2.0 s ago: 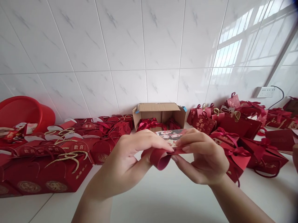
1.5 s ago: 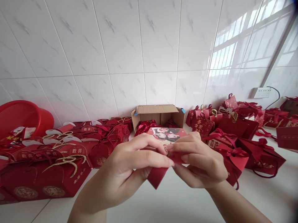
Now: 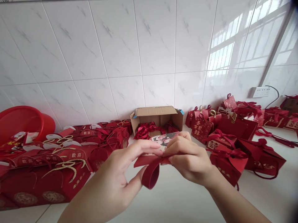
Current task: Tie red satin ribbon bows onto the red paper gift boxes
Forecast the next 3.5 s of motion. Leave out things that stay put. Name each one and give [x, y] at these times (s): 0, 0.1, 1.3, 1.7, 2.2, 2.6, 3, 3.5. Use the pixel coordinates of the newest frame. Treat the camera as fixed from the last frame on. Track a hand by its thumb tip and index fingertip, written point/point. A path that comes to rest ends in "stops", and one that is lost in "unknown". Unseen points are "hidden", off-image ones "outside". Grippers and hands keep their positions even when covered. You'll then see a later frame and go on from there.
red cartoon-couple gift pouch with ribbon loop: [162, 147] [161, 148] [166, 147] [162, 144] [166, 135] [162, 140] [160, 154] [154, 170]
left hand: [145, 171]/[161, 148] [142, 176]/[163, 150] [162, 163]/[163, 140] [159, 135]/[155, 132] [155, 134]/[157, 132] [151, 134]/[156, 134] [156, 146]/[159, 131] [157, 135]/[157, 137]
right hand: [170, 154]/[172, 169] [170, 156]/[172, 171] [170, 147]/[174, 153] [168, 143]/[168, 150] [168, 145]/[168, 155] [171, 144]/[168, 153] [164, 140]/[171, 139] [158, 150]/[156, 146]

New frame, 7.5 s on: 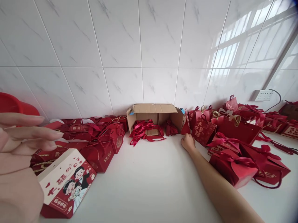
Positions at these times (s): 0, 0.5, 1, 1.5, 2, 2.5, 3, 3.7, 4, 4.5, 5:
cartoon-couple gift box with pale pink flap: [66, 184] [86, 189] [110, 195] [160, 150] [165, 144] [192, 133] [196, 135] stops
red satin ribbon: hidden hidden hidden hidden hidden hidden hidden [160, 153] [150, 146] [151, 145] [161, 158]
right hand: [181, 136]/[183, 134] [186, 137]/[186, 133] [185, 136]/[186, 133] [171, 142]/[166, 139] [169, 155]/[168, 143] [189, 142]/[198, 138] [179, 144]/[178, 133] [167, 156]/[162, 151] [173, 151]/[167, 146] [160, 161]/[157, 159] [165, 147]/[162, 150]

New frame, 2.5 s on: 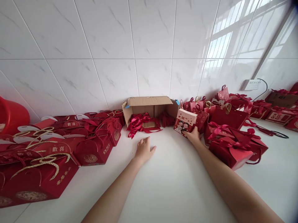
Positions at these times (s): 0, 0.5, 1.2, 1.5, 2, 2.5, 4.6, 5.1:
square red gift box with rope handle: [251, 144] [251, 144] [251, 144] [251, 144] [251, 144] [251, 144] [137, 171] [142, 173]
red satin ribbon: hidden hidden [156, 143] [147, 138] [148, 136] [157, 147] [218, 178] [193, 185]
left hand: [155, 147]/[151, 138] [140, 138]/[138, 134] [165, 157]/[169, 158] [144, 137]/[144, 135] [140, 135]/[141, 135] [159, 145]/[162, 145] [134, 150]/[130, 155] [140, 162]/[140, 161]
right hand: [183, 131]/[191, 128] [173, 134]/[173, 123] [163, 145]/[158, 142] [168, 141]/[163, 137] [156, 150]/[154, 149] [160, 137]/[158, 140] [214, 122]/[209, 122] [161, 145]/[164, 155]

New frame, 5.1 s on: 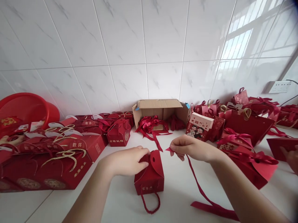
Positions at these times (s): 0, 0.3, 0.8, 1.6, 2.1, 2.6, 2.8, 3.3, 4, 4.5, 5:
square red gift box with rope handle: [149, 173] [155, 173] [155, 176] [147, 178] [153, 176] [158, 179] [159, 181] [160, 181] [157, 182] [159, 180] [164, 178]
red satin ribbon: [203, 193] [194, 190] [192, 192] [185, 186] [190, 178] [192, 178] [192, 180] [193, 179] [174, 162] [177, 170] [182, 168]
left hand: [147, 163]/[148, 162] [157, 162]/[159, 162] [158, 161]/[157, 163] [155, 146]/[156, 151] [155, 158]/[146, 151] [154, 168]/[147, 163] [155, 168]/[147, 165] [154, 169]/[147, 165] [156, 170]/[148, 165] [152, 153]/[155, 148] [153, 152]/[157, 146]
right hand: [169, 147]/[172, 158] [168, 157]/[173, 166] [166, 160]/[172, 168] [164, 153]/[169, 155] [171, 143]/[169, 139] [162, 150]/[162, 153] [164, 146]/[164, 155] [168, 153]/[164, 150] [243, 111]/[244, 112] [193, 129]/[195, 126] [161, 150]/[165, 147]

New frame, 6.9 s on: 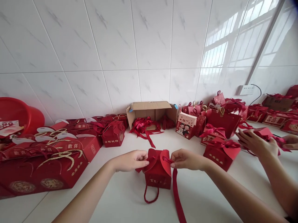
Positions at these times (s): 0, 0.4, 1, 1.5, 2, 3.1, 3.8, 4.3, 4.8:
red satin ribbon: [171, 165] [158, 162] [160, 163] [160, 161] [156, 157] [158, 159] [155, 157] [155, 133] [152, 139]
left hand: [152, 162]/[144, 164] [141, 166]/[134, 171] [141, 167]/[136, 174] [141, 190]/[145, 183] [129, 161]/[128, 155] [115, 140]/[120, 136] [142, 126]/[148, 121] [150, 124]/[157, 135] [149, 131]/[152, 127]
right hand: [170, 162]/[175, 169] [173, 158]/[177, 162] [172, 162]/[177, 163] [176, 168]/[173, 182] [179, 150]/[174, 145] [183, 136]/[180, 134] [170, 122]/[165, 123] [162, 122]/[159, 122] [161, 138]/[154, 141]

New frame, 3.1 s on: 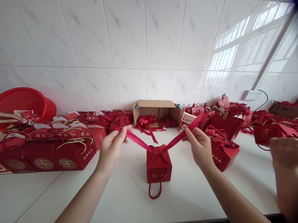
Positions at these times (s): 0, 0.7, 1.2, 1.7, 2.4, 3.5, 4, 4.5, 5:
cartoon-couple gift box with pale pink flap: [187, 122] [187, 122] [187, 122] [187, 122] [187, 122] [186, 123] [208, 134] [258, 159] [258, 159]
red satin ribbon: [161, 149] [159, 146] [161, 125] [157, 131] [157, 144] [159, 154] stops
left hand: [126, 128]/[130, 125] [150, 117]/[156, 114] [158, 115]/[163, 125] [156, 122]/[159, 119] [131, 132]/[127, 132] [128, 151]/[127, 150] [129, 152]/[128, 152] [132, 147]/[133, 147] [152, 152]/[144, 151]
right hand: [185, 129]/[182, 128] [175, 115]/[171, 116] [168, 114]/[165, 115] [166, 128]/[160, 130] [194, 143]/[191, 144] [200, 122]/[201, 120] unknown

